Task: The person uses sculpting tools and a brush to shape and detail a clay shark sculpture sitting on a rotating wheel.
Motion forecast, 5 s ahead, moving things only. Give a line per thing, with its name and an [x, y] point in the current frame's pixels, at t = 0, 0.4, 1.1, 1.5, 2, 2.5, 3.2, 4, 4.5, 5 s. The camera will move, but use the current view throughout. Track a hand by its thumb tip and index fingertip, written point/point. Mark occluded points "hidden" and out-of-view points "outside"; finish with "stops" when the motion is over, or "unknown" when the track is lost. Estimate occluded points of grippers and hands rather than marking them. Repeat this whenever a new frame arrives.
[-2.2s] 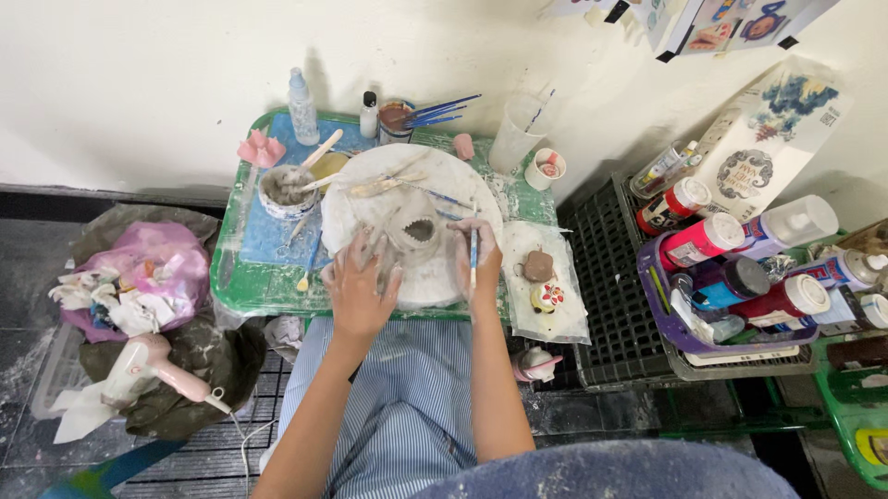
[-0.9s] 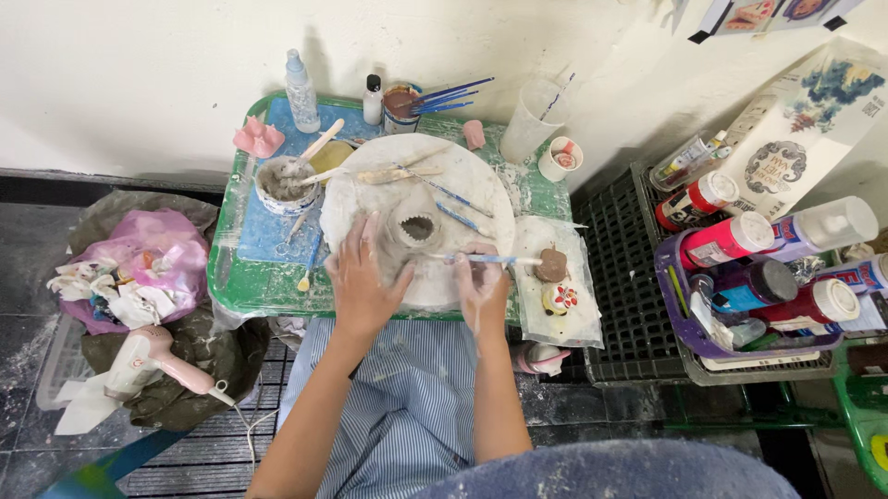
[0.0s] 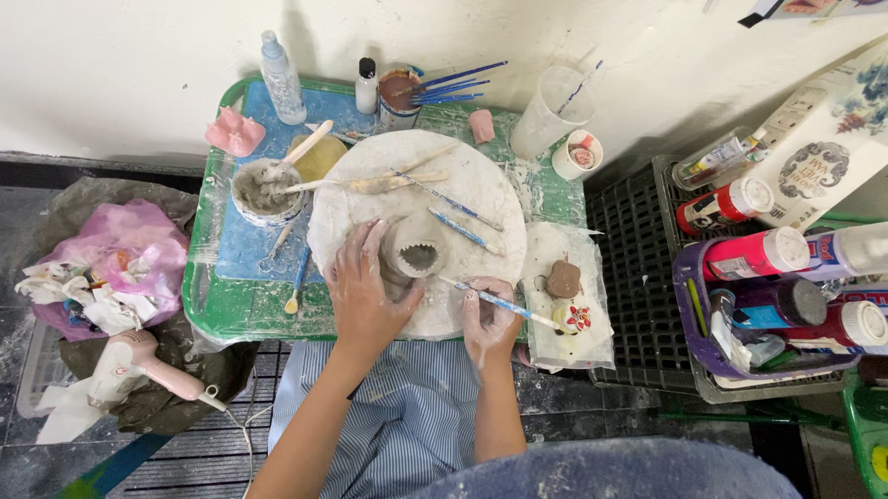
gray clay shark sculpture: [415, 249] [420, 261] [463, 435] [463, 435] [463, 435] [463, 435] [463, 435] [463, 435] [413, 330] [410, 301]
blue sculpting tool with white tips: [497, 301] [496, 303] [544, 335] [557, 335] [568, 333] [547, 322] [570, 336] [511, 288] [476, 279] [460, 261]
left hand: [422, 282]/[380, 223] [427, 289]/[381, 228] [390, 347]/[379, 317] [384, 351]/[371, 323] [416, 361]/[404, 329] [439, 375]/[436, 337] [393, 359]/[386, 333] [396, 338]/[383, 306] [398, 267]/[342, 211] [398, 254]/[344, 194]
right hand: [471, 294]/[477, 287] [468, 296]/[477, 287] [527, 313]/[532, 294] [544, 319]/[544, 298] [552, 324]/[549, 302] [524, 313]/[520, 305] [552, 320]/[552, 313] [484, 278]/[481, 266] [449, 272]/[458, 264] [440, 264]/[446, 256]

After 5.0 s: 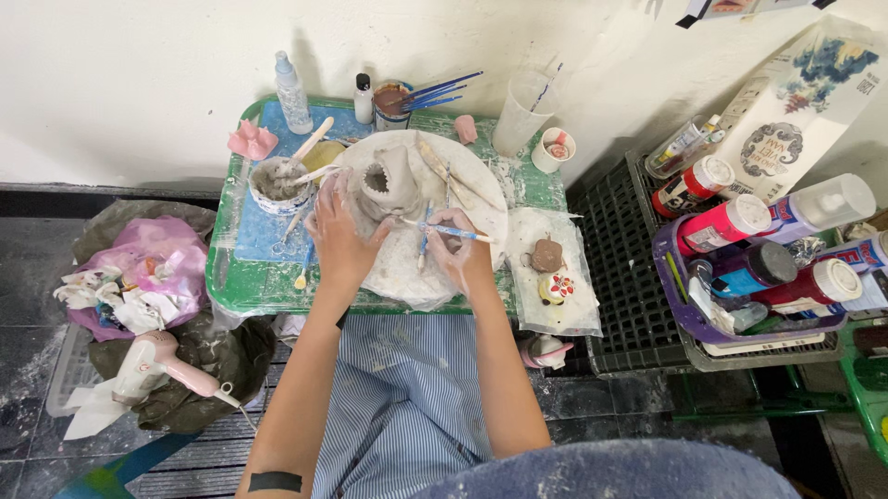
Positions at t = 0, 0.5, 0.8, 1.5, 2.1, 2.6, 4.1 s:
gray clay shark sculpture: [383, 187] [380, 188] [380, 189] [372, 193] [372, 196] [373, 195] [365, 194]
blue sculpting tool with white tips: [447, 229] [452, 226] [456, 223] [451, 220] [454, 221] [453, 224] [455, 204]
right hand: [429, 232]/[434, 225] [434, 228]/[436, 220] [437, 224]/[439, 216] [435, 223]/[436, 215] [439, 225]/[440, 215] [437, 226]/[439, 219] [440, 202]/[435, 204]

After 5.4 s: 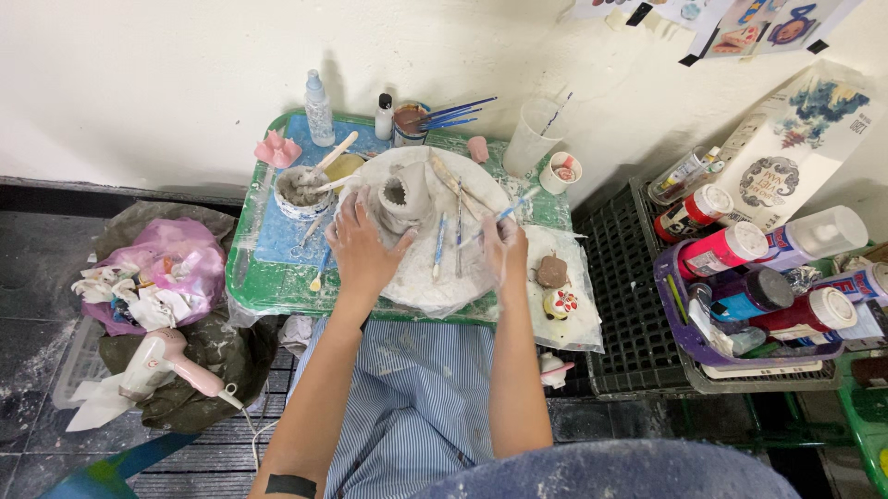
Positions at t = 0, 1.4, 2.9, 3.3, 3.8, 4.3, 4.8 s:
blue sculpting tool with white tips: [501, 216] hidden hidden hidden [469, 250] stops
thin blue paintbrush: [458, 238] [464, 214] [469, 205] [461, 205] [470, 213] stops
right hand: [480, 213]/[477, 231] [461, 212]/[459, 212] [457, 208]/[456, 201] [454, 205]/[454, 200] [478, 211]/[475, 208] [470, 219]/[468, 214] [473, 219]/[470, 214]

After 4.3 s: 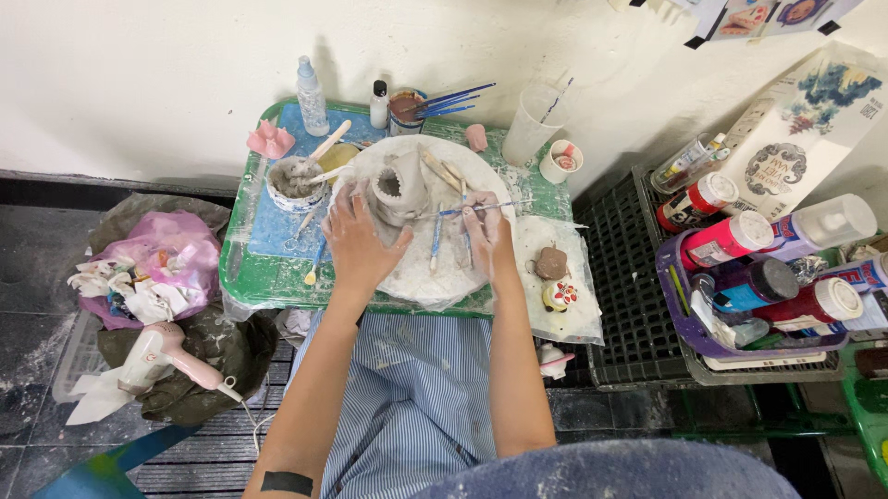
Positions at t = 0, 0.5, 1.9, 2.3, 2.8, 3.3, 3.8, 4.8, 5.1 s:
gray clay shark sculpture: [395, 189] [397, 188] [395, 188] [392, 191] [390, 208] [402, 225] stops
thin blue paintbrush: [479, 207] [474, 206] [484, 201] [470, 219] [480, 220] [503, 235] [501, 237] [504, 259] [502, 274]
left hand: [408, 232]/[360, 182] [401, 225]/[359, 182] [397, 227]/[359, 186] [385, 233]/[360, 194] [394, 270]/[367, 228] [385, 298]/[366, 265] [413, 316]/[401, 282] [387, 289]/[375, 260] [402, 267]/[381, 230]
right hand: [469, 210]/[467, 204] [472, 209]/[469, 204] [475, 204]/[473, 199] [460, 223]/[457, 218] [466, 223]/[464, 217] [489, 234]/[491, 229] [491, 233]/[490, 229] [501, 252]/[497, 250] [497, 269]/[493, 266]

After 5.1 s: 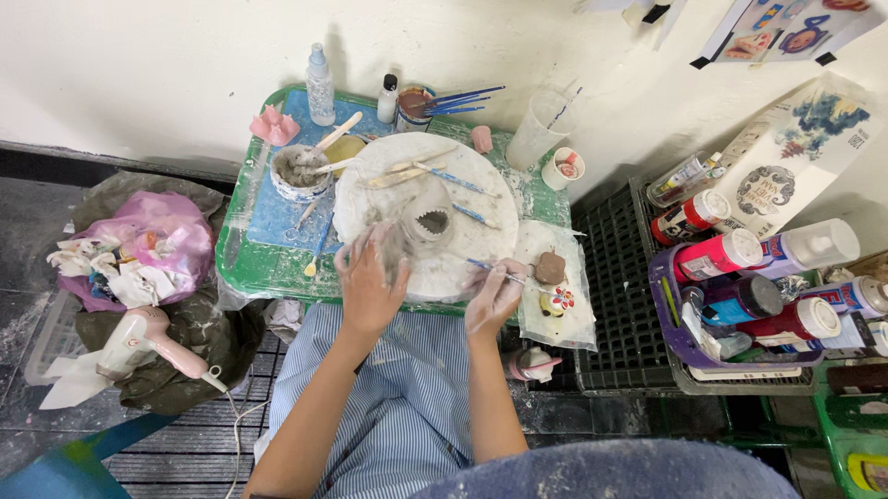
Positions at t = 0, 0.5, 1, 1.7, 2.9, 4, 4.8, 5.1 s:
thin blue paintbrush: [504, 274] [449, 273] [470, 277] [486, 270] [476, 277] [476, 279] [478, 271] [499, 286]
left hand: [406, 263]/[387, 225] [410, 274]/[387, 236] [412, 275]/[397, 242] [406, 269]/[385, 237] [407, 271]/[384, 231] [406, 277]/[378, 234] [397, 275]/[375, 233] [393, 263]/[386, 235]
right hand: [499, 269]/[495, 266] [437, 262]/[439, 254] [458, 268]/[458, 265] [485, 263]/[482, 259] [461, 268]/[457, 263] [474, 275]/[468, 270] [495, 277]/[486, 271] [509, 282]/[495, 281]

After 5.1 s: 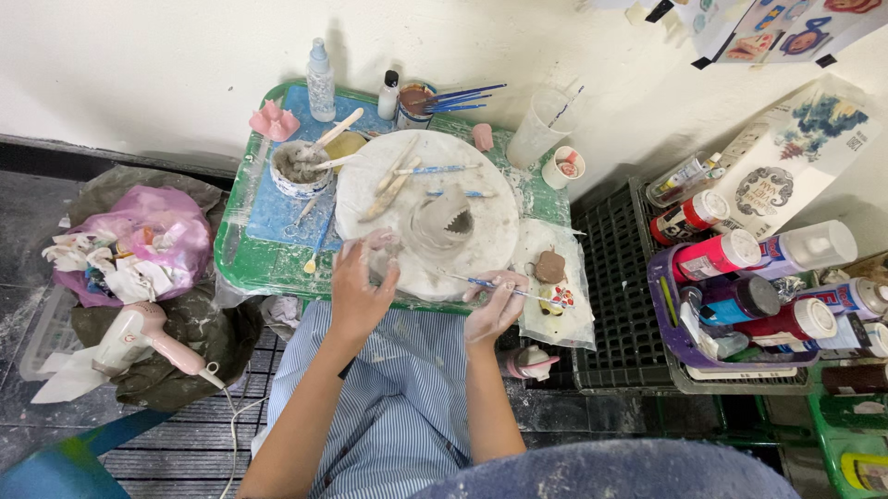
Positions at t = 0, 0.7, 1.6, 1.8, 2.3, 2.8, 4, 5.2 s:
thin blue paintbrush: [501, 287] [480, 275] [480, 265] [479, 264] [537, 288] [548, 224] [498, 224] [311, 140]
left hand: [394, 263]/[387, 234] [424, 267]/[412, 234] [428, 269]/[415, 236] [428, 270]/[411, 233] [407, 262]/[388, 232] [394, 248]/[379, 221] [449, 241]/[431, 213] [278, 227]/[264, 206]
right hand: [510, 283]/[496, 282] [467, 257]/[462, 253] [471, 252]/[466, 250] [471, 252]/[466, 248] [552, 287]/[531, 279] [545, 218]/[545, 217] [481, 220]/[489, 216] [299, 142]/[301, 135]

